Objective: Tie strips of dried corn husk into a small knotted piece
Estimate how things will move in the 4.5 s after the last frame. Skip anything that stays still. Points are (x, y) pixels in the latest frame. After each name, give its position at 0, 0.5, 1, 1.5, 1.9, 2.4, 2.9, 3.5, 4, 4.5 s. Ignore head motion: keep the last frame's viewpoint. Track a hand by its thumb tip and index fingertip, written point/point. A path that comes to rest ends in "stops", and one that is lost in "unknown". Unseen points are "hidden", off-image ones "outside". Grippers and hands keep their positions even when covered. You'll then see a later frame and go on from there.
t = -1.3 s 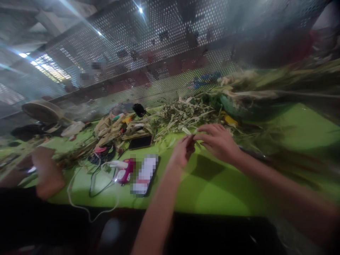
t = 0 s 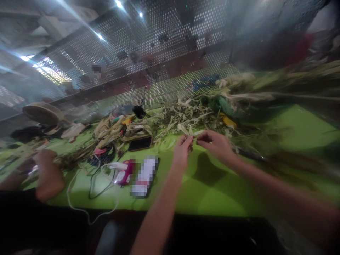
small pale corn husk strip knot: (190, 134) (196, 136) (198, 136) (198, 139) (197, 140) (196, 139) stops
left hand: (193, 136)/(192, 140) (198, 143)/(198, 144) (199, 139)/(201, 145) (201, 139)/(201, 145) (201, 140)/(199, 144) (196, 145)/(196, 142) (200, 142)/(197, 143) stops

